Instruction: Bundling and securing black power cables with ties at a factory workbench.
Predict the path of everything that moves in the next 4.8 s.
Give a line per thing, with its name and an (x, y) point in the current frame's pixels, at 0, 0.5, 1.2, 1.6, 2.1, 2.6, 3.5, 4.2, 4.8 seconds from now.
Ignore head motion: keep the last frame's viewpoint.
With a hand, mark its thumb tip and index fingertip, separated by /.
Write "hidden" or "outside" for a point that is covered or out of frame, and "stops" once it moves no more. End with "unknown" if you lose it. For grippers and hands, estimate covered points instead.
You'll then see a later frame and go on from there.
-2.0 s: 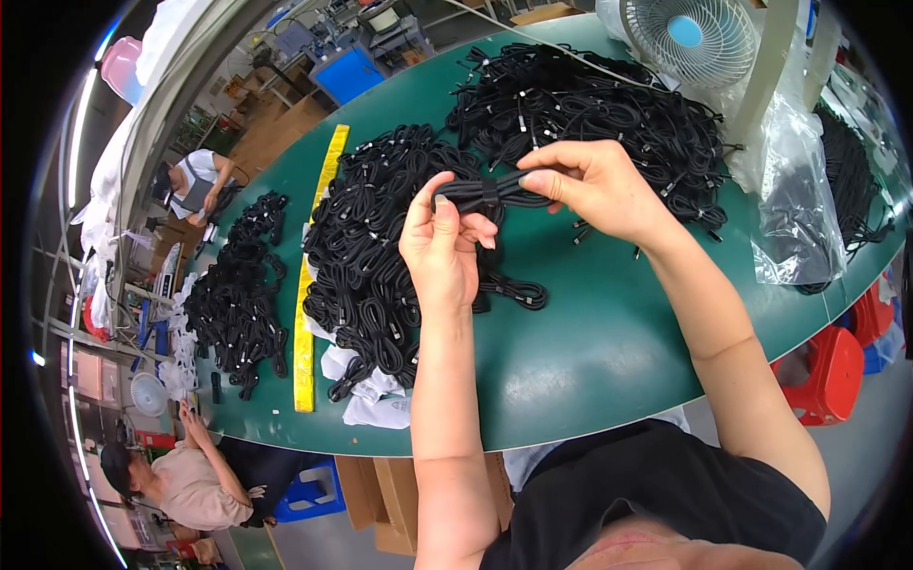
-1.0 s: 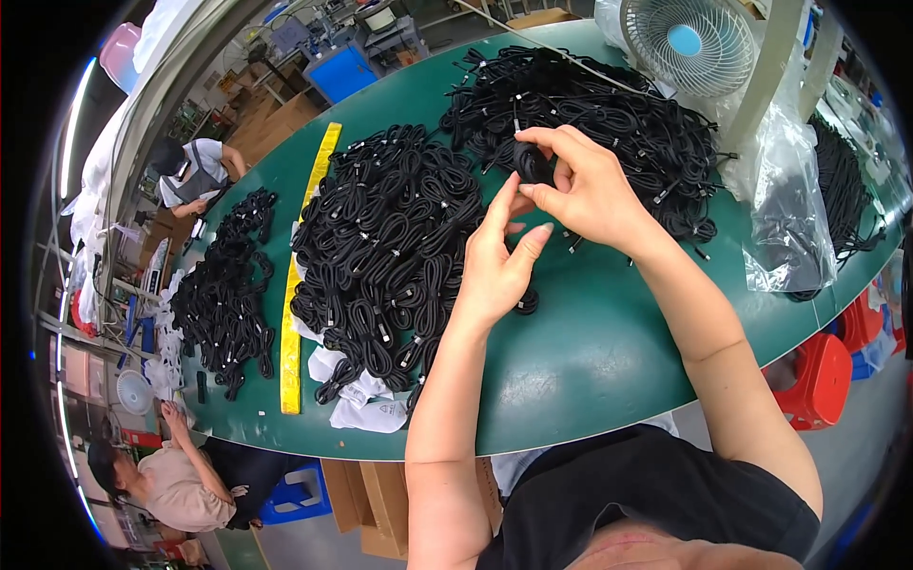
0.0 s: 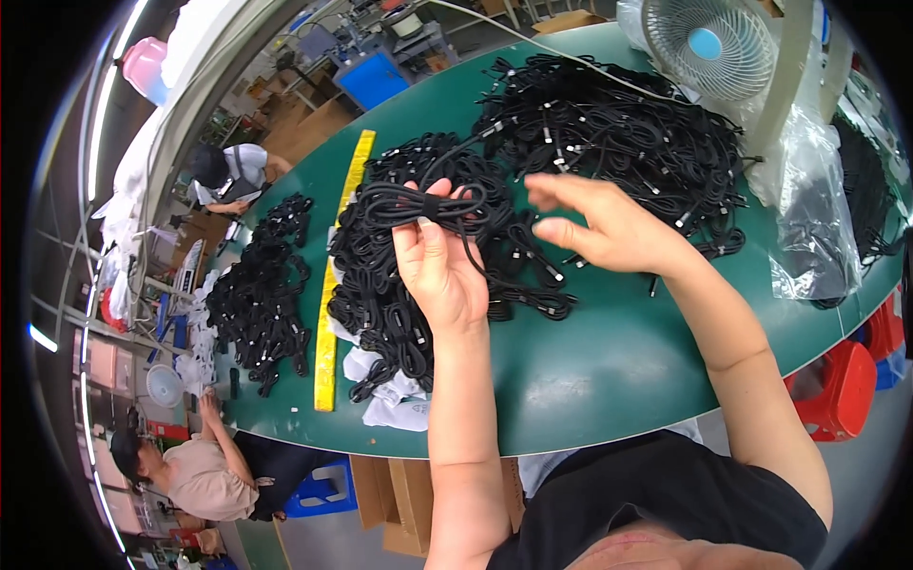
coiled black cable with strap: (428, 207) (506, 199) (544, 219) (532, 209) (485, 194) (488, 209) (521, 213) (572, 217) (558, 241)
left hand: (426, 220)/(413, 188) (499, 227)/(479, 187) (498, 219)/(530, 208) (518, 218)/(543, 209) (487, 212)/(476, 188) (460, 215)/(493, 188) (500, 219)/(523, 193) (554, 230)/(570, 220) (548, 235)/(578, 231)
right hand: (545, 232)/(530, 182) (556, 198)/(545, 176) (591, 191)/(567, 176) (584, 179)/(558, 139) (556, 245)/(551, 235) (550, 236)/(553, 225) (542, 241)/(551, 218) (574, 159)/(567, 153) (550, 218)/(542, 202)

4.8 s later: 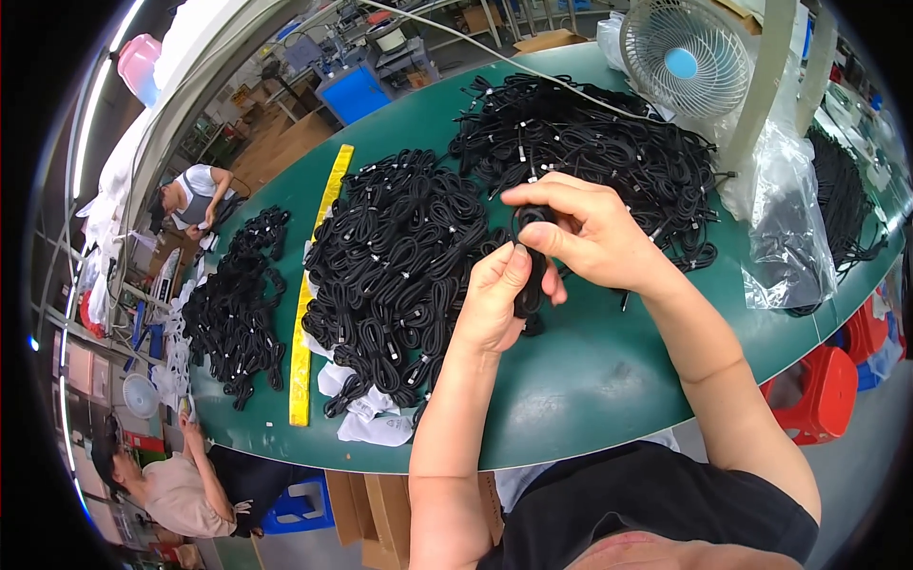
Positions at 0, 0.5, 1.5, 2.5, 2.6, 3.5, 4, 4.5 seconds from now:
coiled black cable with strap: (532, 256) (472, 235) (459, 225) (491, 247) (486, 246) (494, 252) (497, 251) (562, 281)
left hand: (522, 251)/(552, 247) (447, 227)/(484, 204) (473, 235)/(469, 194) (517, 282)/(518, 213) (510, 282)/(512, 214) (508, 297)/(535, 215) (514, 290)/(536, 229) (565, 338)/(603, 314)
right hand: (524, 234)/(517, 218) (516, 232)/(523, 199) (539, 244)/(534, 231) (523, 258)/(519, 244) (520, 263)/(518, 245) (551, 193)/(541, 187) (534, 255)/(524, 238) (513, 255)/(491, 243)

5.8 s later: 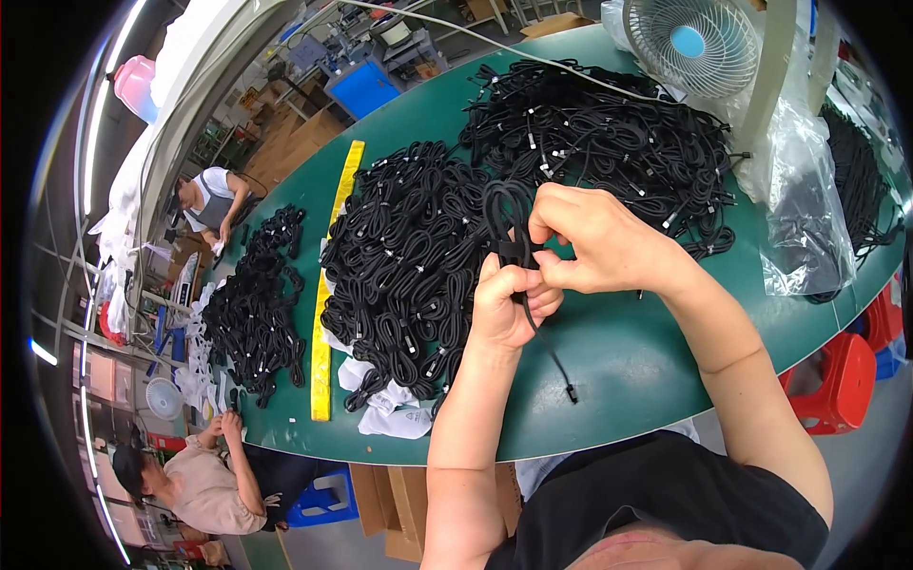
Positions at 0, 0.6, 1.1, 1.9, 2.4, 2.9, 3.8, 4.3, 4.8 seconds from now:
coiled black cable with strap: (512, 247) (513, 249) (494, 244) (582, 268) (441, 229) (410, 236) (527, 239) (545, 263) (587, 268)
left hand: (531, 273)/(543, 252) (532, 275)/(551, 245) (511, 270)/(538, 213) (593, 277)/(603, 276) (449, 222)/(459, 197) (417, 223)/(424, 202) (521, 237)/(550, 224) (555, 255)/(571, 267) (593, 275)/(603, 287)
right hand: (551, 256)/(548, 235) (566, 269)/(564, 246) (570, 244)/(576, 234) (534, 215)/(507, 191) (534, 248)/(540, 234) (544, 224)/(525, 241) (553, 216)/(535, 174) (553, 234)/(539, 209) (542, 202)/(518, 195)

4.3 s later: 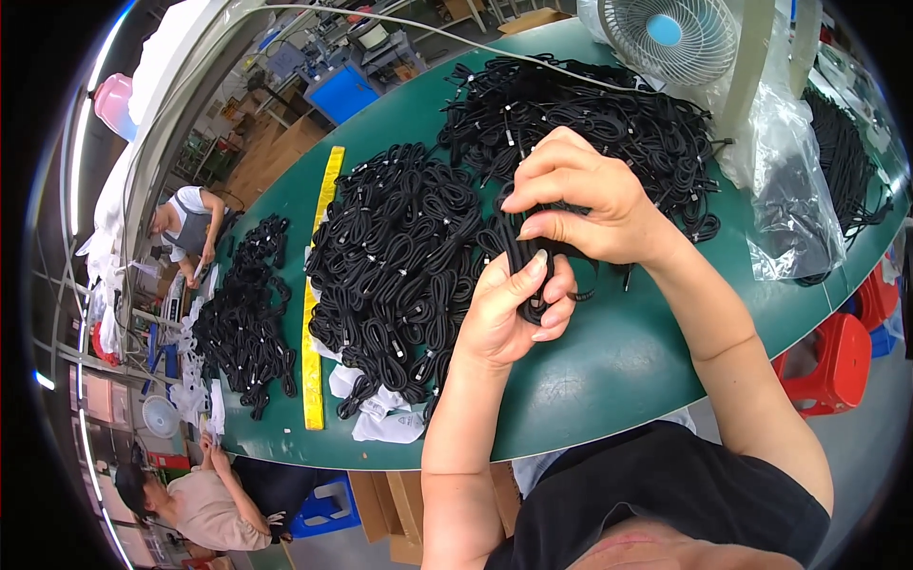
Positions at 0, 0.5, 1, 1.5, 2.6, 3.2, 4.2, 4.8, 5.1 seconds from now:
coiled black cable with strap: (525, 261) (568, 263) (567, 260) (496, 234) (503, 246) (495, 226) (556, 220) (399, 224) hidden
left hand: (535, 252)/(552, 263) (575, 271)/(586, 282) (585, 263)/(581, 265) (512, 236)/(519, 243) (518, 282)/(536, 267) (503, 245)/(501, 231) (516, 227)/(552, 220) (414, 234)/(426, 216) (550, 476)/(557, 454)
right hand: (531, 231)/(515, 207) (518, 200)/(495, 194) (518, 188)/(502, 171) (537, 288)/(528, 237) (524, 232)/(523, 222) (512, 245)/(527, 237) (556, 120)/(532, 138) (558, 218)/(561, 209) (542, 199)/(543, 173)

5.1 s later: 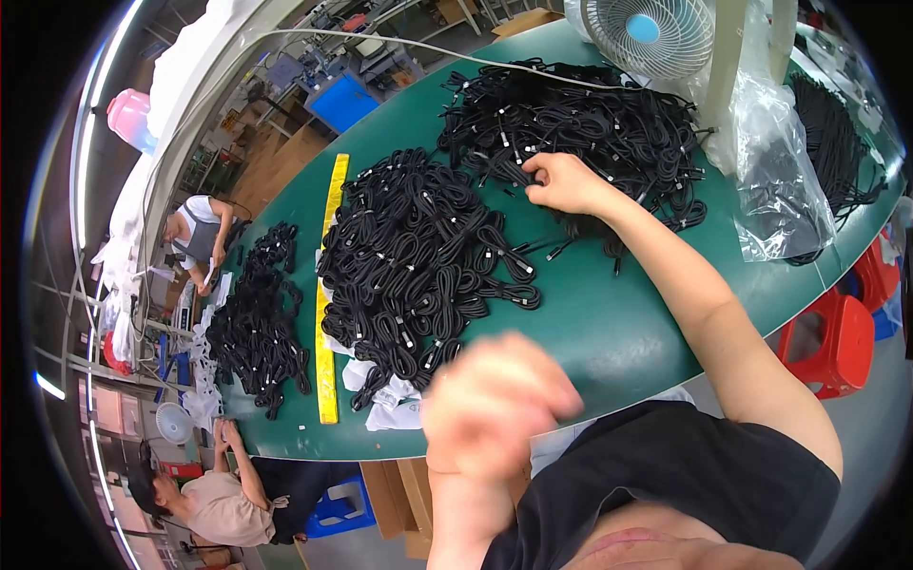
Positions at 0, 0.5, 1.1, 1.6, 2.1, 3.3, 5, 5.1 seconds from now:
coiled black cable with clear band: (516, 174) (509, 183) (471, 213) (466, 236) (470, 229) (487, 233) (464, 210) (458, 223)
left hand: (533, 431)/(538, 411) (562, 556)/outside (471, 230)/(463, 213) (440, 224)/(463, 216) (453, 230)/(467, 207) (477, 231)/(492, 206) (447, 229)/(444, 202) (457, 229)/(468, 208)
right hand: (530, 196)/(529, 171) (505, 198)/(515, 184) (497, 226)/(492, 210) (509, 238)/(497, 228) (510, 232)/(506, 220) (523, 264)/(521, 237) (500, 230)/(480, 210) (498, 245)/(467, 226)

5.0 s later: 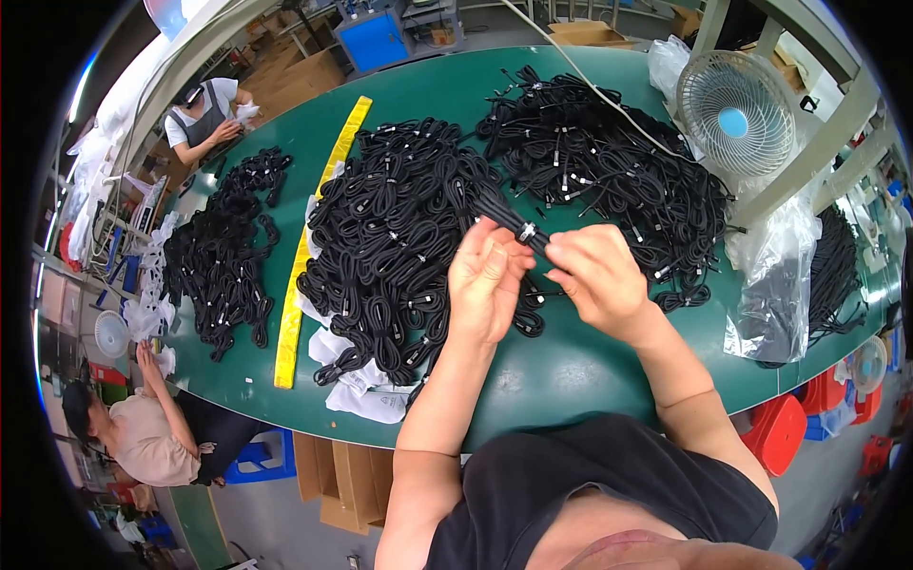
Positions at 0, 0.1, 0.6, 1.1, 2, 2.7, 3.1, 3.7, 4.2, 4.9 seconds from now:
coiled black cable with clear band: (525, 232) (513, 241) (540, 249) (540, 249) (579, 258) (577, 252) (539, 240) (413, 202) hidden hidden
coiled black cable with silver plugs: hidden hidden hidden hidden hidden hidden hidden hidden (585, 133) (522, 253)
left hand: (506, 248)/(504, 213) (514, 250)/(528, 230) (548, 264)/(554, 241) (541, 251)/(556, 232) (558, 270)/(567, 256) (563, 264)/(563, 249) (524, 245)/(526, 231) (387, 225)/(403, 208) (413, 226)/(429, 214) (506, 248)/(520, 220)
right hand: (559, 271)/(554, 249) (547, 280)/(534, 258) (562, 272)/(568, 262) (560, 276)/(564, 254) (603, 197)/(582, 228) (605, 190)/(585, 226) (583, 202)/(554, 205) (556, 215)/(552, 218) (572, 143)/(576, 137) (553, 262)/(530, 252)

